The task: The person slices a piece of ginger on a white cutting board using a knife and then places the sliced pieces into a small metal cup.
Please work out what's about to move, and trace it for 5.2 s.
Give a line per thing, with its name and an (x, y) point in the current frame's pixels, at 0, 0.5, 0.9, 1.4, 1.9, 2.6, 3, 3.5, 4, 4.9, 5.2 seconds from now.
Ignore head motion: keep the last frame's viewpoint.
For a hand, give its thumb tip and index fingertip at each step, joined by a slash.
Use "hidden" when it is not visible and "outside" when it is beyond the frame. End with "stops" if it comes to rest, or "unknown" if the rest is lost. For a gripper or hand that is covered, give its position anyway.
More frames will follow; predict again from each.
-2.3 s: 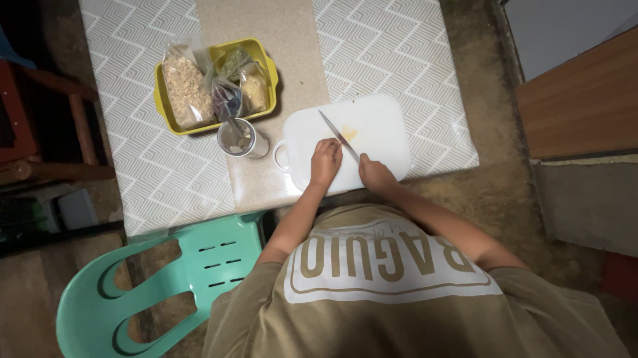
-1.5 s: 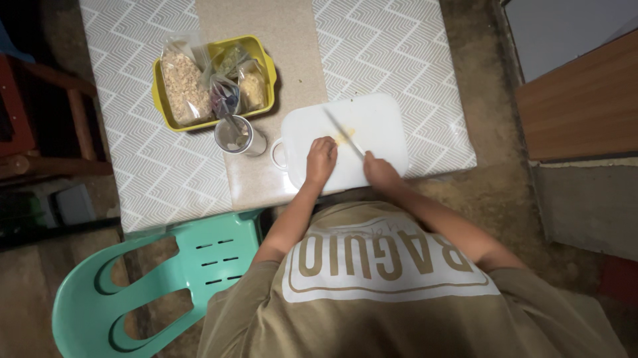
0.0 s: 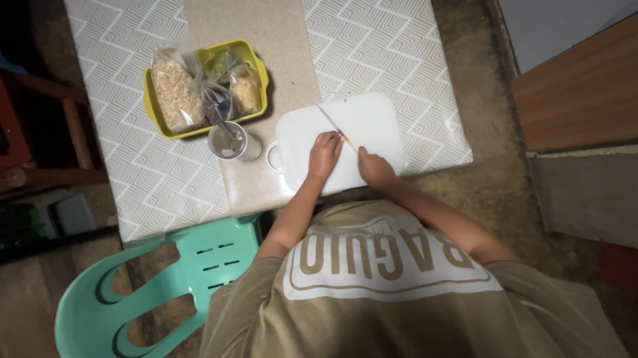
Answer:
kitchen knife: (343, 135) (344, 137) (343, 132) (337, 132) (344, 141) (337, 140) stops
left hand: (341, 142)/(339, 139) (341, 141)/(339, 139) (340, 144)/(335, 136) (337, 143)/(335, 138) (336, 149)/(330, 140) (331, 148)/(330, 146) (331, 149)/(331, 145) (332, 148)/(330, 147) (331, 152)/(331, 146) (331, 154)/(330, 147) (327, 153)/(322, 143)

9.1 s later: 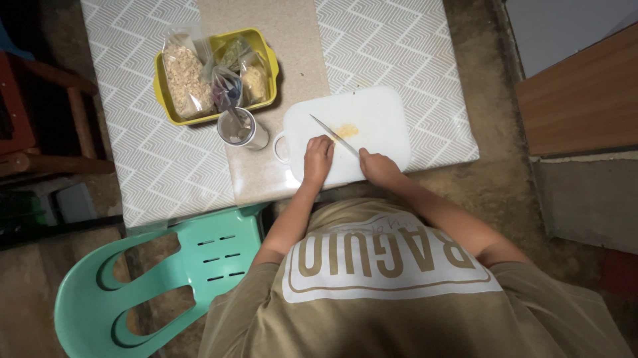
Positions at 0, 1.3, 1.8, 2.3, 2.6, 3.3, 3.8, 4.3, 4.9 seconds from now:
kitchen knife: (340, 139) (331, 135) (329, 134) (326, 133) (330, 135) (328, 133) (325, 134) (358, 128) (373, 119)
left hand: (333, 145)/(331, 143) (330, 147)/(330, 145) (331, 148)/(330, 146) (331, 148)/(330, 145) (330, 148)/(328, 144) (330, 147)/(329, 145) (330, 147)/(329, 145) (345, 148)/(312, 117) (334, 125)/(313, 103)
right hand: (362, 160)/(366, 159) (353, 157)/(356, 157) (350, 155)/(353, 155) (348, 154)/(350, 154) (351, 157)/(355, 156) (349, 154)/(352, 154) (346, 155)/(349, 154) (378, 152)/(382, 153) (393, 146)/(394, 143)

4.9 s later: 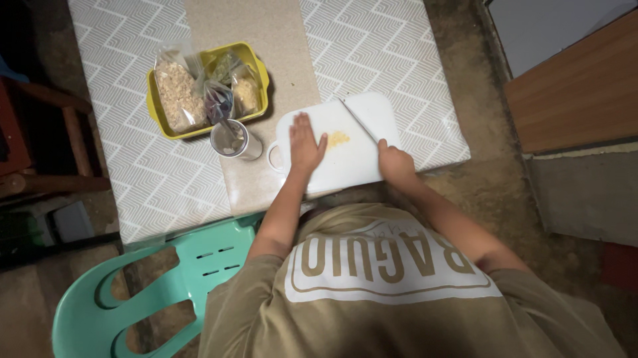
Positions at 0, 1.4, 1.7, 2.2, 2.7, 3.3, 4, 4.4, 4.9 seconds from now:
kitchen knife: (364, 127) (353, 144) (354, 141) (351, 145) (347, 143) (343, 140) (339, 139) (339, 132) (345, 139)
left hand: (325, 135)/(304, 114) (343, 145)/(329, 127) (346, 143)/(338, 129) (341, 144)/(337, 136) (339, 145)/(335, 140) (338, 148)/(335, 141) (336, 146)/(336, 143) (338, 148)/(335, 140) (341, 147)/(336, 133)
right hand: (385, 153)/(385, 150) (378, 167)/(378, 166) (378, 164)/(379, 164) (377, 166)/(377, 167) (370, 160)/(370, 164) (362, 159)/(365, 161) (358, 159)/(360, 162) (355, 153)/(358, 154) (366, 164)/(367, 164)

